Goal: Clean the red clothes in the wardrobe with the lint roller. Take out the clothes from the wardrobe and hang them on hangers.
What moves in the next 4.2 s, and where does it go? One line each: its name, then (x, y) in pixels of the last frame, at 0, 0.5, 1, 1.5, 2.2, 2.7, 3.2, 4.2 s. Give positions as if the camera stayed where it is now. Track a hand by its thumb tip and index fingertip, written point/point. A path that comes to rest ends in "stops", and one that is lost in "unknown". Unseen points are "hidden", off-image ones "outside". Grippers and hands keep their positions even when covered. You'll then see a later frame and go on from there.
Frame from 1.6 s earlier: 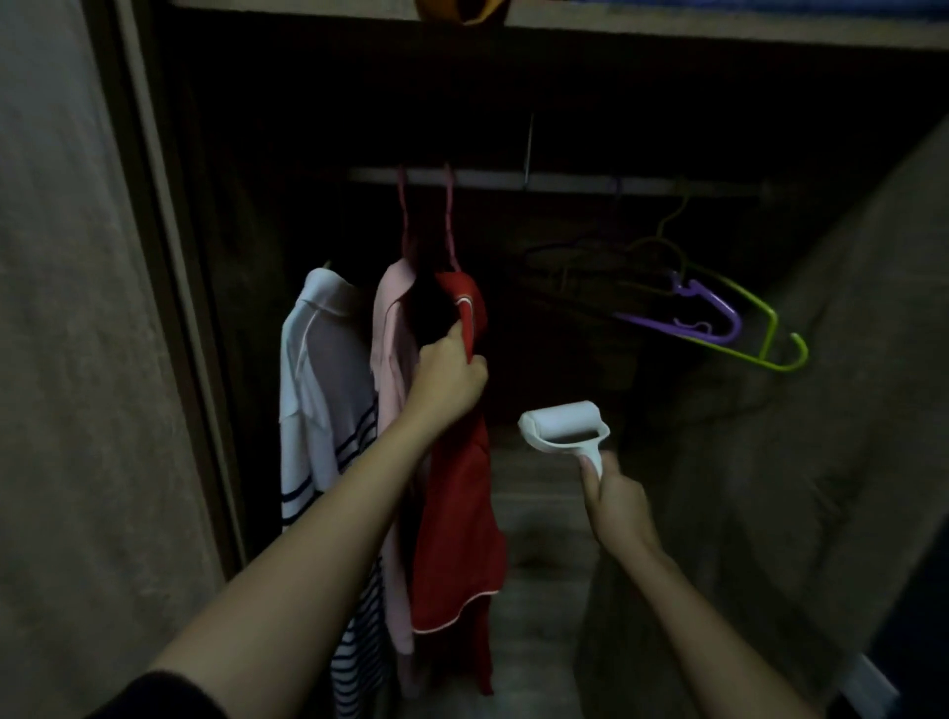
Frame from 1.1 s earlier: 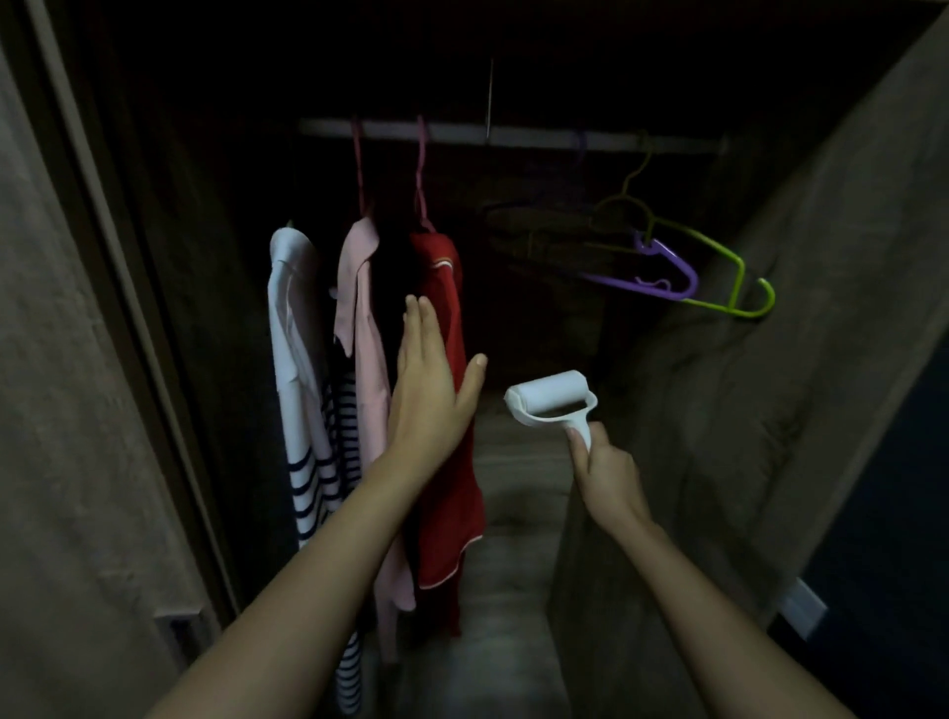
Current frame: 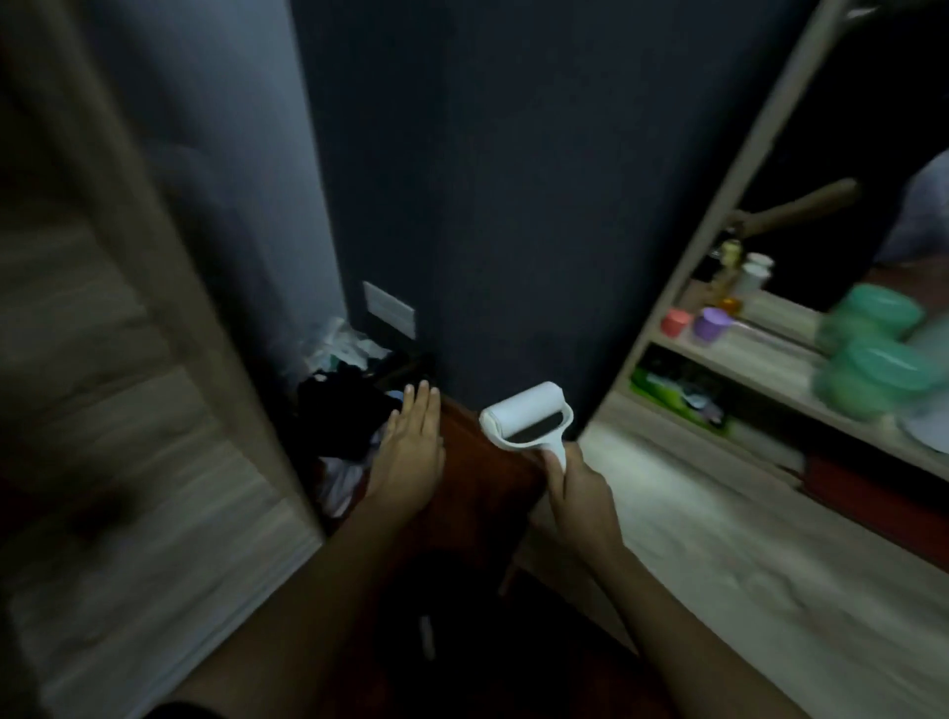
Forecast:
white lint roller: (528, 420) (783, 538) (796, 531) hidden hidden hidden hidden hidden
left hand: (449, 444)/(445, 397) (696, 534)/(674, 490) (695, 461)/(671, 418) outside unknown
right hand: (564, 454)/(566, 459) (802, 571)/(808, 568) (798, 505)/(805, 499) outside unknown

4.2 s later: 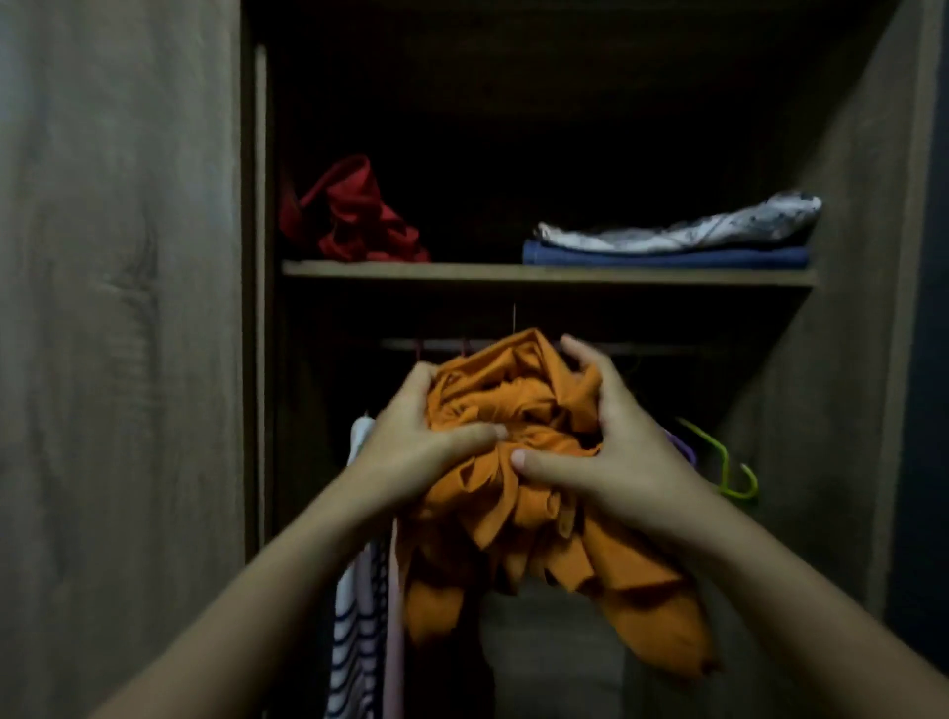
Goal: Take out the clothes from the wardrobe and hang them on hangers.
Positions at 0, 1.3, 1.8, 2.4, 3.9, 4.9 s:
orange T-shirt: (519, 467) outside outside outside outside outside
purple plastic hanger: (678, 445) (678, 445) (678, 445) (678, 445) (578, 522) (514, 713)
left hand: (518, 452)/(477, 382) (504, 520)/(484, 518) (490, 615)/(500, 590) (456, 529)/(459, 554) (609, 570)/(613, 545) outside/(451, 717)
right hand: (510, 482)/(545, 352) (572, 560)/(591, 505) (573, 683)/(582, 677) (730, 637)/(698, 636) (758, 576)/(719, 532) (557, 699)/(546, 614)

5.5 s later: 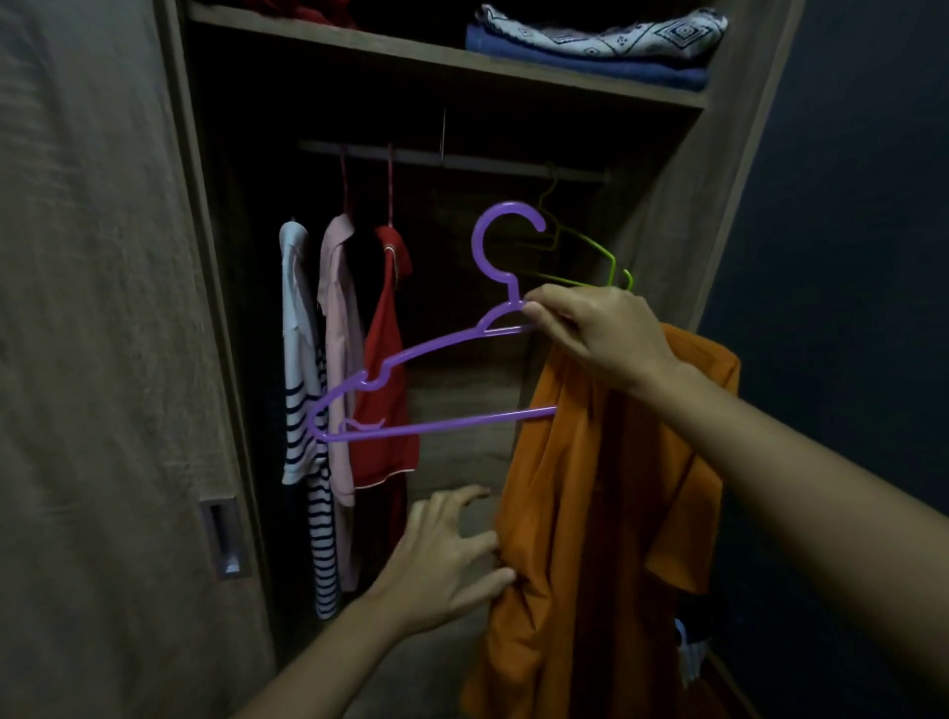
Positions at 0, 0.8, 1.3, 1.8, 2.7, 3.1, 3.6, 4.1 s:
red polo shirt with white trim: (384, 393) (384, 393) (384, 393) (384, 393) (384, 393) (384, 393) (412, 371) (438, 332)
orange T-shirt: (601, 519) (493, 571) (456, 571) (423, 536) (479, 551) (517, 473) (532, 335) (512, 303)
purple plastic hanger: (489, 348) (496, 393) (481, 377) (426, 337) (515, 376) (533, 313) (523, 230) (482, 192)
left hand: (512, 570)/(493, 557) (420, 429)/(417, 404) (381, 388)/(358, 404) (326, 364)/(331, 361) (467, 413)/(448, 384) (465, 310)/(449, 294) (437, 263)/(420, 240) (452, 253)/(418, 217)
right hand: (529, 302)/(520, 297) (530, 380)/(522, 382) (531, 379)/(519, 374) (598, 359)/(586, 400) (504, 373)/(501, 388) (496, 334)/(511, 325) (521, 254)/(513, 232) (486, 207)/(480, 210)

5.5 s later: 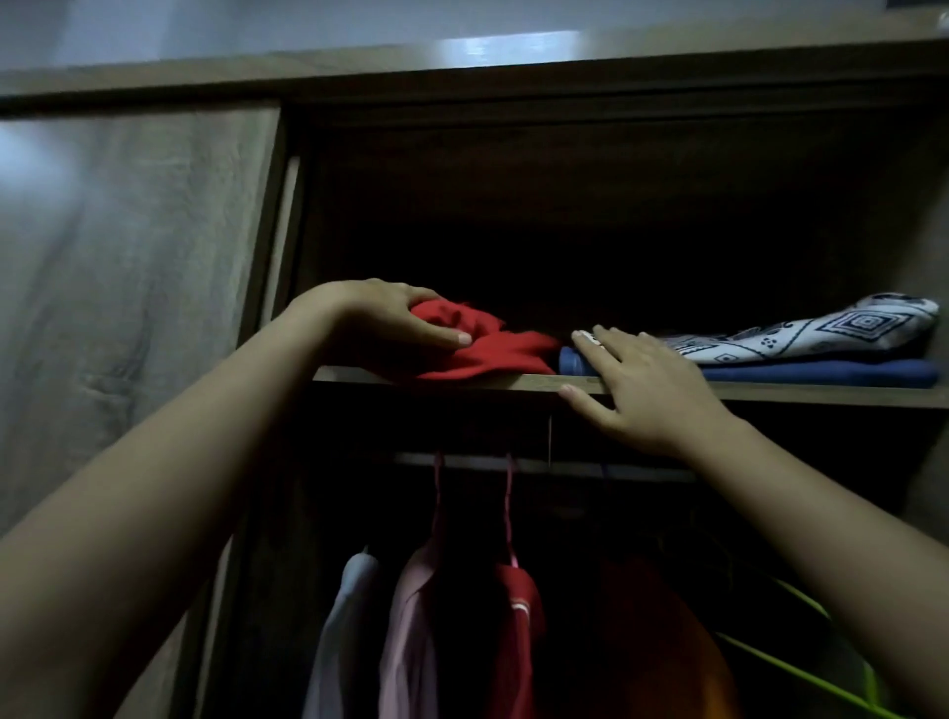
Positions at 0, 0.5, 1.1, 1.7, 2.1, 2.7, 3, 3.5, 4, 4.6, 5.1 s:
red polo shirt with yellow trim: (467, 344) (455, 434) outside hidden hidden hidden hidden hidden outside outside outside
lime green plastic hanger: (793, 623) (793, 623) (793, 623) (793, 623) (793, 623) (793, 623) (793, 623) (793, 623) (746, 593) (780, 586) outside
left hand: (466, 346)/(456, 304) (435, 346)/(404, 309) outside outside outside outside outside outside (833, 619)/(785, 618) (864, 648)/(854, 622) outside
right hand: (563, 388)/(578, 326) (414, 467)/(466, 266) outside outside outside outside outside outside outside outside outside

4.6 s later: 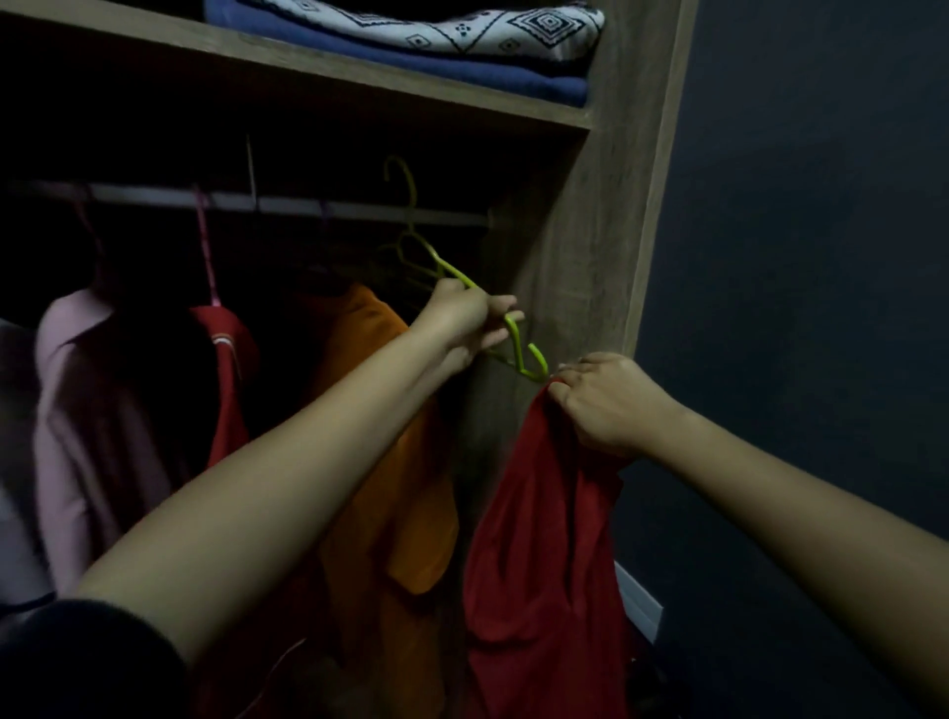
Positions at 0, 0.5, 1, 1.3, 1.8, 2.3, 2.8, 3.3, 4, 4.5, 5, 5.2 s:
orange T-shirt: (393, 497) (393, 497) (393, 497) (393, 497) (393, 497) (393, 497) (393, 497) (393, 497) (393, 497) (385, 485) (398, 469) (390, 470)
purple plastic hanger: (326, 237) (326, 237) (326, 237) (326, 237) (326, 237) (326, 237) (326, 237) (326, 237) (326, 237) (327, 265) stops
red polo shirt with yellow trim: (546, 563) (516, 640) outside outside outside outside outside outside (498, 690) (513, 468) (482, 437) (489, 438)
lime green plastic hanger: (445, 279) (273, 471) outside (212, 630) outside (258, 703) (199, 637) (284, 620) (473, 432) (462, 293) (423, 273) (423, 275)
left hand: (495, 317)/(491, 300) (127, 491)/(149, 508) outside outside outside outside outside outside (373, 410)/(359, 388) (397, 334)/(347, 299) (400, 335)/(349, 295) (398, 343)/(344, 298)
right hand: (563, 403)/(550, 385) (549, 434)/(523, 408) (405, 546)/(369, 484) (272, 553)/(348, 503) (382, 664)/(437, 605) (333, 597)/(390, 597) (442, 550)/(424, 588) (418, 539)/(430, 465) (454, 466)/(458, 458) (475, 322)/(470, 296) (449, 294)/(446, 289) (454, 313)/(456, 298)

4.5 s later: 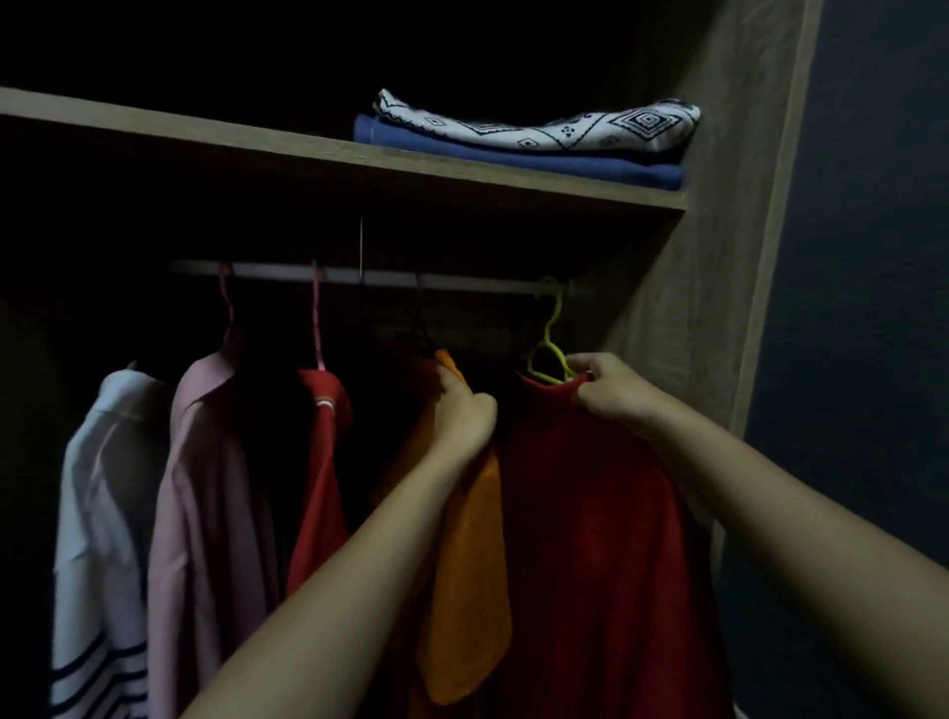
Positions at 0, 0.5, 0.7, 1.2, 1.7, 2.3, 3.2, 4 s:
orange T-shirt: (460, 556) (476, 532) (467, 533) (439, 563) (419, 563) stops
red polo shirt with yellow trim: (608, 556) (565, 514) (572, 515) (550, 565) stops
lime green plastic hanger: (550, 365) (506, 341) (505, 343) (497, 342) (497, 342) hidden hidden hidden
wooden sliding wardrobe door: outside outside outside outside outside outside outside (19, 574)
left hand: (485, 403)/(436, 366) (486, 403)/(438, 361) (484, 411)/(433, 364) (440, 368)/(402, 326) (163, 632)/(170, 525) outside outside outside
right hand: (564, 394)/(557, 367) (531, 362)/(528, 357) (536, 381)/(536, 365) (527, 363)/(542, 315) (238, 706)/(272, 599) outside outside outside

